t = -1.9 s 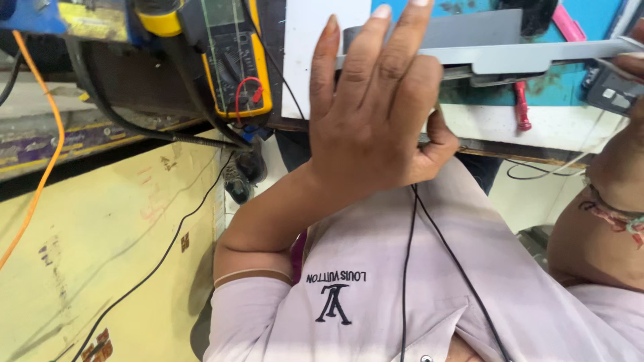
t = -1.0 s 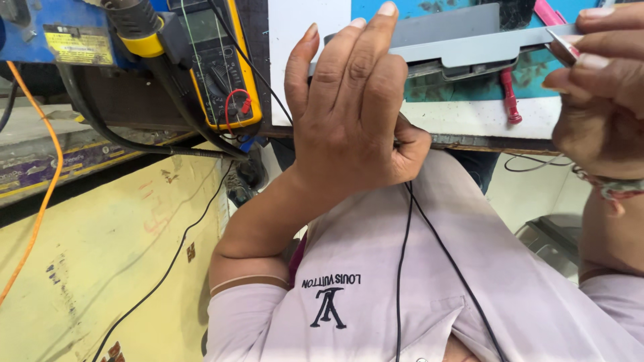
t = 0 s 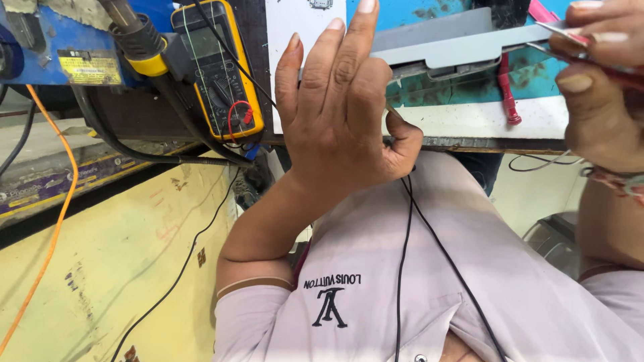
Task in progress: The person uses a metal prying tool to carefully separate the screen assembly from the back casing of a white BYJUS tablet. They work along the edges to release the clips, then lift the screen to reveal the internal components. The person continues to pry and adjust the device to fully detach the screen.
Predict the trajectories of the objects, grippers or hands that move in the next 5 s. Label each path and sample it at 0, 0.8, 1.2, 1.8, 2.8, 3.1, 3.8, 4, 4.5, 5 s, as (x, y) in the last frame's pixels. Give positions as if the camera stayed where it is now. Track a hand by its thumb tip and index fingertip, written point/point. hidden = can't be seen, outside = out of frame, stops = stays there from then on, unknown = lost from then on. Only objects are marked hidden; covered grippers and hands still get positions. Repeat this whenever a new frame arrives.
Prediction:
grey tablet with folding cover: (443, 55) (446, 61) (444, 63) (441, 58) (434, 59) (434, 59) (434, 58) (433, 58) (434, 45) (462, 45)
red metal tweezers: (589, 50) (603, 56) (601, 56) (569, 46) (575, 16) hidden hidden hidden hidden hidden
left hand: (377, 109)/(379, 68) (371, 108)/(374, 71) (373, 109)/(375, 75) (375, 119)/(379, 70) (371, 125)/(374, 78) (366, 126)/(374, 78) (375, 126)/(377, 79) (374, 127)/(377, 77) (382, 100)/(378, 57) (388, 104)/(380, 67)
right hand: (569, 79)/(562, 45) (604, 93)/(580, 57) (606, 91)/(589, 50) (541, 74)/(571, 66) (552, 58)/(571, 44) (557, 55)/(570, 42) (568, 46)/(570, 37) (574, 46)/(571, 39) (617, 46)/(600, 40) outside

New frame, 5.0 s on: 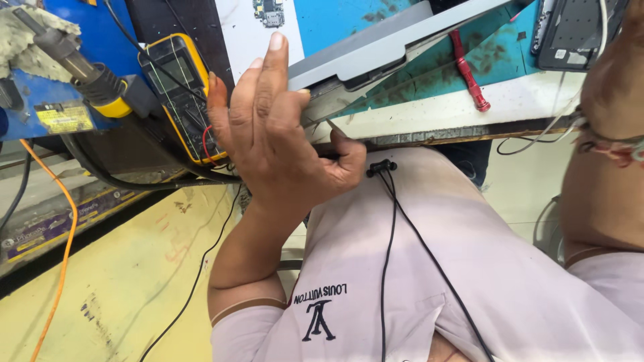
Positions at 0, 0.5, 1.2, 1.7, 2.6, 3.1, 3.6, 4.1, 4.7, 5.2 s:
grey tablet with folding cover: (387, 55) (398, 60) (372, 71) (407, 54) (425, 61) (429, 64) (433, 67) (434, 69) (428, 66) (416, 76)
red metal tweezers: hidden (560, 47) (566, 63) outside outside (585, 3) (585, 14) (588, 25) (585, 5) outside
left hand: (327, 122)/(300, 94) (359, 135)/(291, 105) (375, 101)/(309, 28) (368, 70)/(347, 32) (402, 81)/(381, 54) (405, 83)/(388, 54) (413, 87)/(393, 54) (412, 96)/(395, 61) (411, 106)/(392, 49) (406, 111)/(386, 61)
right hand: (641, 3)/outside (545, 10)/(526, 13) (528, 9)/outside outside outside outside (566, 10)/outside (556, 17)/(583, 4) outside outside

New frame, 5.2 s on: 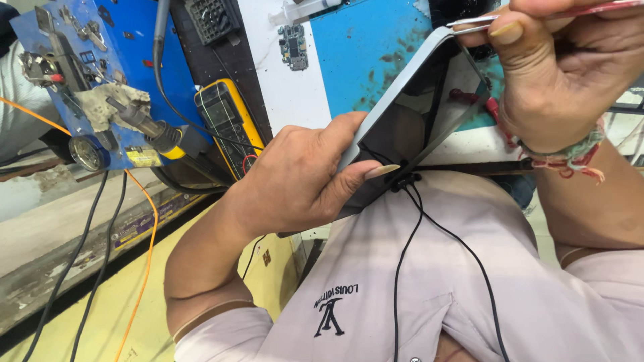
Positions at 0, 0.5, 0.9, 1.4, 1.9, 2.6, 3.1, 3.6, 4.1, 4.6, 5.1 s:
grey tablet with folding cover: (392, 133) (390, 136) (390, 132) (382, 122) (389, 118) (378, 126) (377, 131) (379, 127) stops
red metal tweezers: (548, 14) (469, 20) (473, 11) (580, 33) (555, 46) (524, 47) (511, 44) (508, 24) outside outside outside
left hand: (377, 171)/(363, 121) (380, 179)/(364, 127) (369, 165)/(358, 116) (363, 163)/(363, 114) (364, 164)/(366, 112) (368, 192)/(364, 114) (364, 188)/(365, 119) (371, 189)/(367, 117) (374, 193)/(371, 119) (374, 196)/(371, 133) (369, 142)/(388, 132)
right hand: (504, 29)/(515, 17) (492, 15)/(486, 24) (513, 9)/(494, 11) (616, 70)/(596, 30) (612, 61)/(571, 40) (533, 98)/(552, 48) (545, 54)/(544, 19) (531, 59)/(531, 21) (538, 20)/(533, 11) (545, 12)/(540, 11) (534, 6)/(537, 13)

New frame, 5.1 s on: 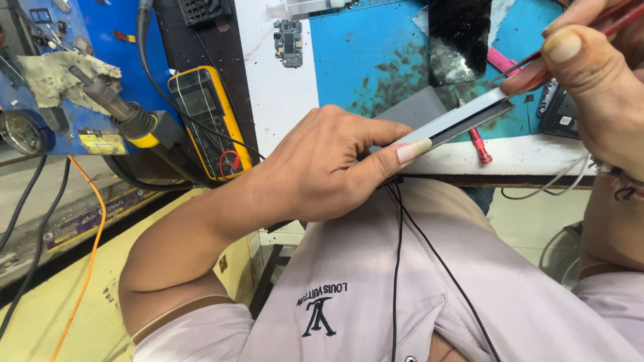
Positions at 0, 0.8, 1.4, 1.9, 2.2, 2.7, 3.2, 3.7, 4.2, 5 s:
grey tablet with folding cover: (408, 141) (402, 142) (397, 137) (398, 138) (397, 149) (386, 143) (387, 142) (390, 144) (398, 150) (379, 134)
red metal tweezers: (584, 32) (556, 67) (525, 94) (543, 103) (557, 68) (537, 65) (537, 68) (624, 139) (573, 79) (506, 131)
left hand: (408, 150)/(416, 144) (396, 150)/(386, 172) (391, 145)/(381, 164) (398, 144)/(387, 162) (397, 159)/(393, 171) (393, 161)/(388, 180) (393, 163)/(381, 182) (396, 164)/(378, 182) (386, 143)/(393, 148) (299, 119)/(307, 139)
right hand: (562, 48)/(555, 56) (582, 74)/(574, 75) (544, 141)/(507, 108) (499, 109)/(515, 89) (483, 100)/(492, 86) (482, 106)/(481, 103) (500, 93)/(496, 96) outside/(618, 116) (566, 84)/(549, 68) (483, 126)/(491, 105)

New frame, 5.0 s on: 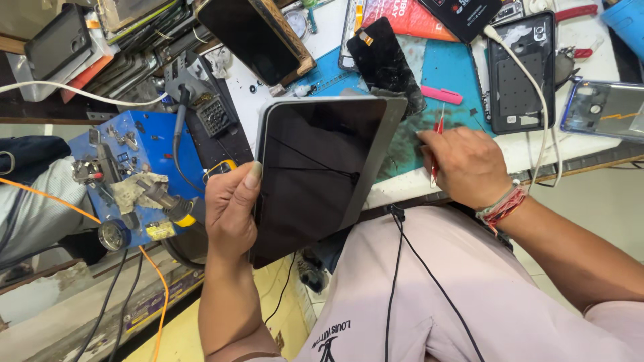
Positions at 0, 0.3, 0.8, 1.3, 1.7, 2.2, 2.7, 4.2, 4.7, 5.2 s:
grey tablet with folding cover: (320, 171) (328, 167) (328, 186) (325, 183) (329, 164) (324, 176) (352, 180) (332, 189) (336, 194) (329, 188)
red metal tweezers: (438, 146) (531, 64) (416, 145) (363, 153) (365, 211) (358, 198) hidden (387, 87) stops
pink utility knife: (441, 95) (441, 95) hidden hidden hidden hidden hidden (501, 53) (498, 82) (475, 122)
left hand: (254, 172)/(270, 186) (253, 183)/(263, 203) (273, 232)/(299, 198) (280, 233)/(304, 203) (290, 241)/(310, 213) (297, 249)/(313, 221) (292, 251)/(314, 225) (283, 248)/(293, 204) (273, 244)/(294, 207) (271, 230)/(294, 194)
right hand: (421, 148)/(416, 130) (475, 87)/(491, 66) (374, 151)/(381, 102) (325, 179)/(333, 150) (321, 222)/(319, 212) (323, 212)/(307, 211) (382, 234)/(367, 216) (519, 70)/(517, 72) (442, 97)/(444, 86) (420, 155)/(402, 130)

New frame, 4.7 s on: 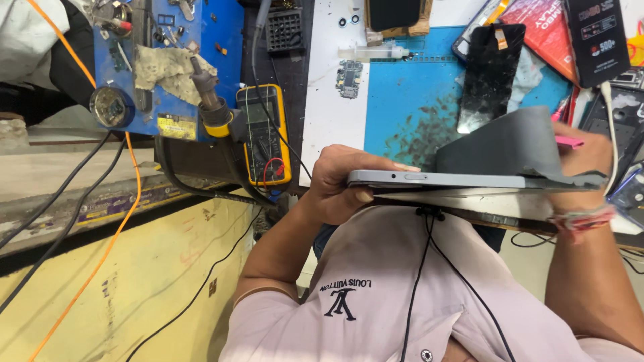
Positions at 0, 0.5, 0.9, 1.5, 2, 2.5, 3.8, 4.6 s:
grey tablet with folding cover: (473, 181) (467, 172) (454, 171) (446, 176) (436, 172) (457, 173) (475, 180) (467, 177)
pink utility knife: (569, 142) (570, 168) (538, 188) (546, 186) (546, 253) (558, 314) (460, 36) (610, 29)
small SIM card tray: (415, 178) (406, 165) (409, 163) (407, 169) (385, 167) (388, 168) (441, 76) (419, 59)
left hand: (373, 201)/(400, 172) (375, 186)/(403, 159) (380, 187)/(409, 160) (379, 192)/(411, 166) (370, 183)/(400, 163) (378, 183)/(404, 162) (378, 193)/(405, 167) (395, 188)/(363, 129)
right hand: (534, 132)/(539, 123) (545, 179)/(541, 148) (481, 182)/(464, 151) (487, 189)/(454, 172) (460, 208)/(429, 180) (459, 222)/(425, 210) (455, 69)/(449, 49) (608, 39)/(602, 26)

